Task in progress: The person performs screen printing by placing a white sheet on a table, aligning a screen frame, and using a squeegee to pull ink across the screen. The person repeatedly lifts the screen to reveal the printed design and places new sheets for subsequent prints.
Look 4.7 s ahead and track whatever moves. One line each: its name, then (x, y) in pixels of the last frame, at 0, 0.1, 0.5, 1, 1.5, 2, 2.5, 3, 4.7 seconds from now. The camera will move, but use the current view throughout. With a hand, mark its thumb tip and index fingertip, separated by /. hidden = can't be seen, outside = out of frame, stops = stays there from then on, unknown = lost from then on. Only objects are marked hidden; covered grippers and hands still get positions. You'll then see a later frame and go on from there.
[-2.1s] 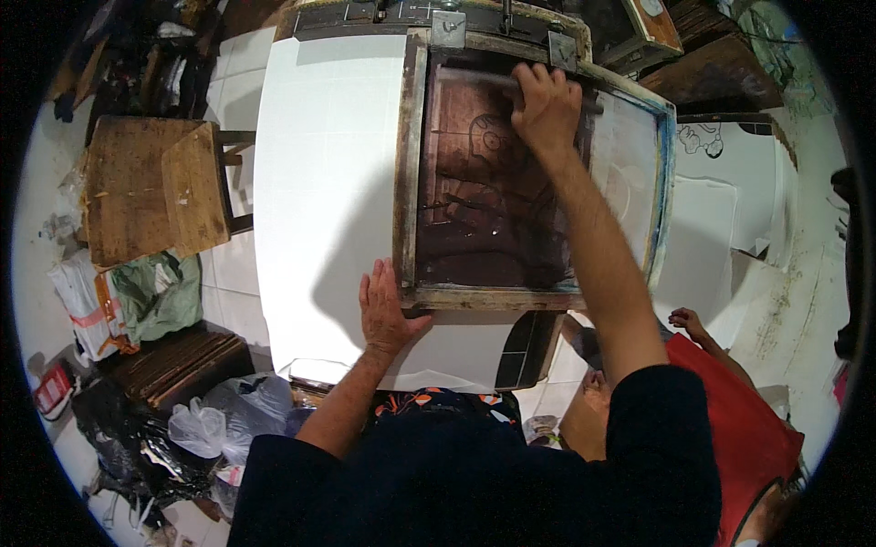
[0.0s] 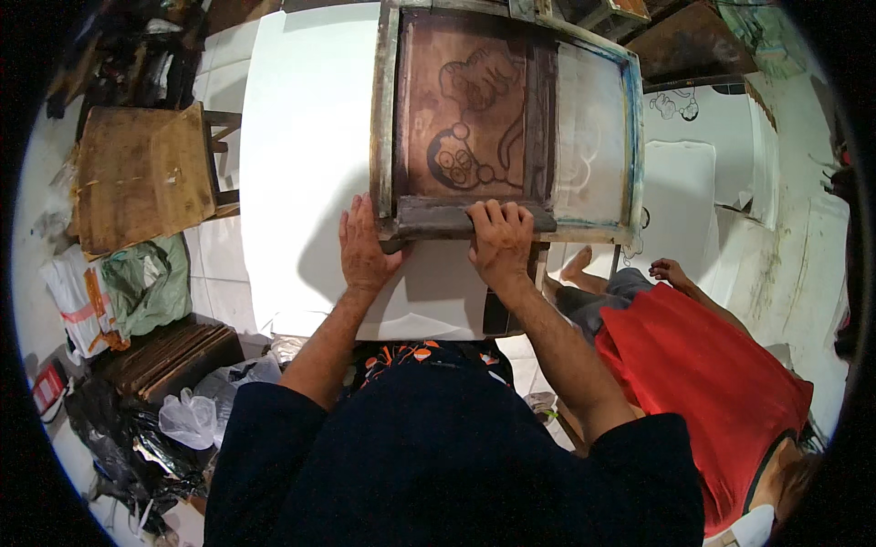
wooden screen printing frame: (504, 126) (503, 124) (512, 121) (519, 29) outside outside (623, 88) (511, 119) (503, 130)
dark ink-stained squeegee: (474, 219) (473, 218) (480, 216) (501, 20) (524, 37) (546, 55) (565, 73) (469, 212) (470, 227)
left hand: (407, 243)/(367, 197) (406, 242)/(366, 197) (396, 234)/(356, 188) (365, 91)/(211, 1) (245, 173)/(187, 122) (256, 177)/(187, 96) (386, 161)/(314, 71) (395, 235)/(364, 192) (392, 244)/(367, 200)
right hand: (481, 234)/(474, 212) (481, 236)/(474, 211) (480, 242)/(480, 210) outside unknown

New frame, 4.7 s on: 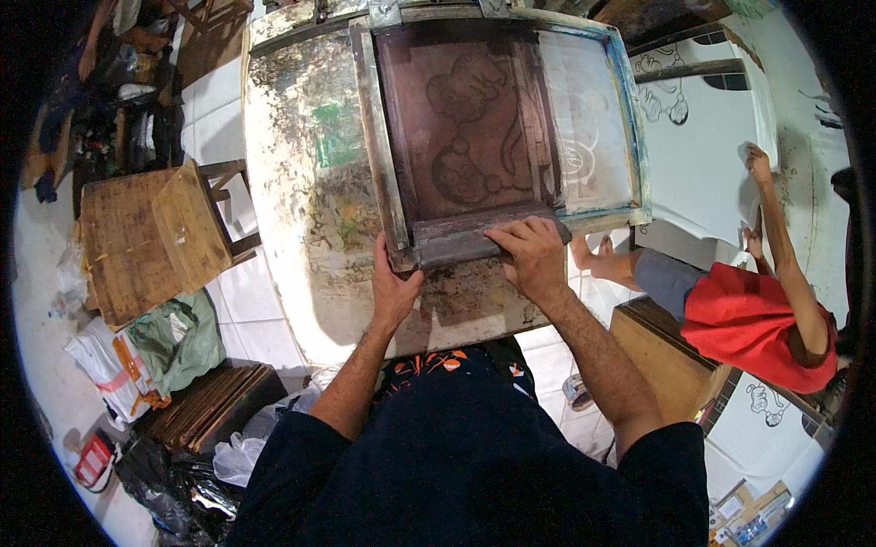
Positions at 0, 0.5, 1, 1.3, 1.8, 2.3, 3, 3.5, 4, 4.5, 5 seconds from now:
wooden screen printing frame: (504, 134) (503, 130) (504, 113) (485, 123) (466, 138) (496, 124) (499, 114) (493, 117) (455, 130) (466, 118) (466, 107)
small clear bottle with purple cap: hidden hidden hidden hidden hidden (582, 260) (646, 228) (640, 256) hidden hidden hidden
left hand: (417, 268)/(383, 229) (415, 264)/(382, 224) (403, 253)/(365, 222) (383, 259)/(350, 228) (337, 272)/(304, 244) (391, 267)/(364, 241) (414, 257)/(378, 226) (391, 263)/(359, 239) (340, 274)/(313, 252) (357, 272)/(328, 248) (364, 265)/(344, 243)
right hand: (509, 255)/(492, 232) (497, 260)/(491, 228) (587, 266)/(595, 253) (560, 256)/(559, 252) (460, 229)/(462, 205) (571, 256)/(572, 243) (634, 214)/(622, 214) (629, 258)/(622, 250) (491, 232)/(492, 216) (455, 230)/(450, 208) (529, 281)/(535, 267)

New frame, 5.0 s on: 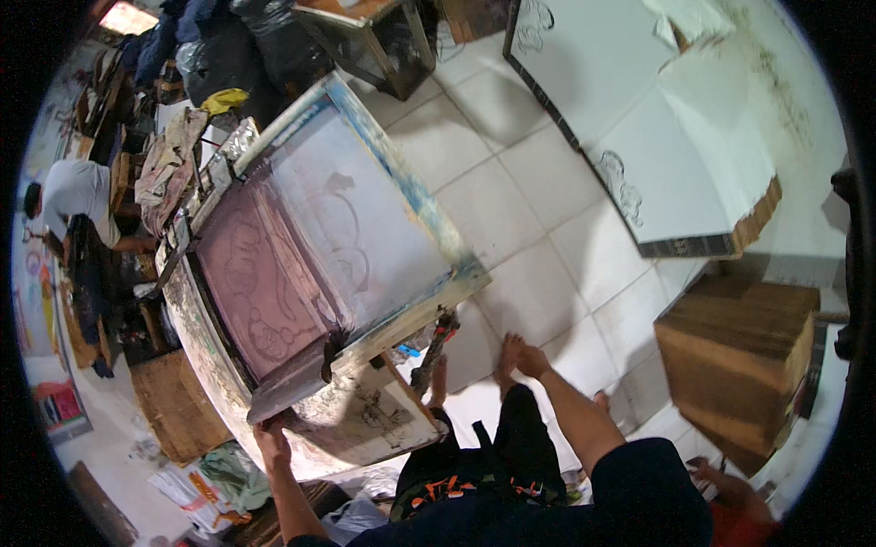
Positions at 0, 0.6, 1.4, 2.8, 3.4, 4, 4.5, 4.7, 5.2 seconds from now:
wooden screen printing frame: (312, 246) (337, 269) (304, 263) stops
yellow-orange sponge: hidden hidden hidden hidden hidden hidden (325, 124) (313, 118) (285, 98)
left hand: (277, 413)/(265, 398) (282, 446)/(293, 424) (223, 336)/(216, 365) (180, 148)/(176, 167) (180, 147)/(171, 167) (181, 152)/(168, 172) (191, 136)/(187, 150) (186, 134)/(189, 147) (199, 132)/(192, 139)
right hand: (505, 362)/(512, 342) (631, 250)/(631, 244) (443, 33)/(446, 37) (345, 140)/(341, 137) (336, 132)/(334, 127) (325, 132)/(326, 128) (320, 130)/(327, 128) (308, 123)/(316, 122) (287, 107)/(291, 107)

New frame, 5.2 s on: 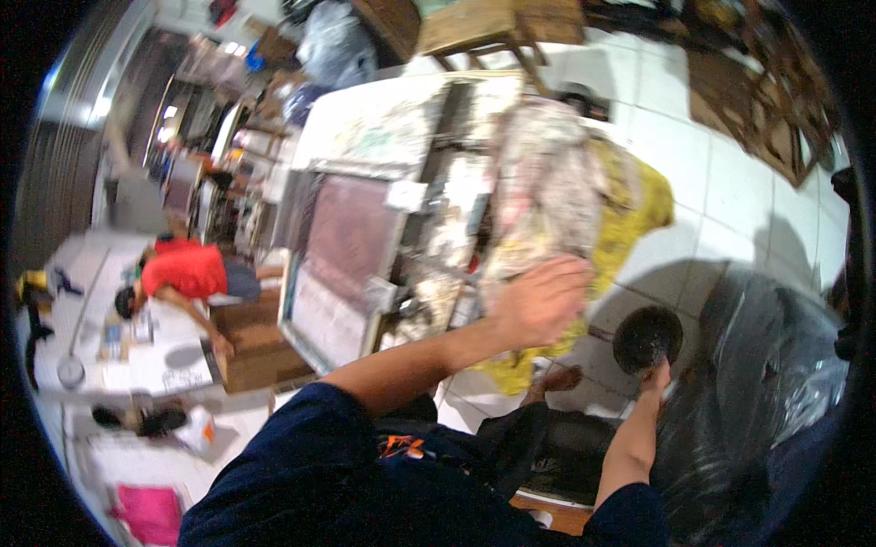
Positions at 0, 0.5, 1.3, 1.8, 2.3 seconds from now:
yellow-orange sponge: (657, 368) (677, 396) (452, 414) (300, 365) (287, 264)
left hand: (575, 307)/(582, 288) (361, 369)/(347, 338) (268, 221)/(263, 206) (319, 186)/(328, 153) (328, 181)/(335, 168)
right hand: (663, 354)/(658, 356) (691, 391)/(683, 381) (439, 436)/(469, 409) (289, 379)/(316, 363) (279, 283)/(298, 273)

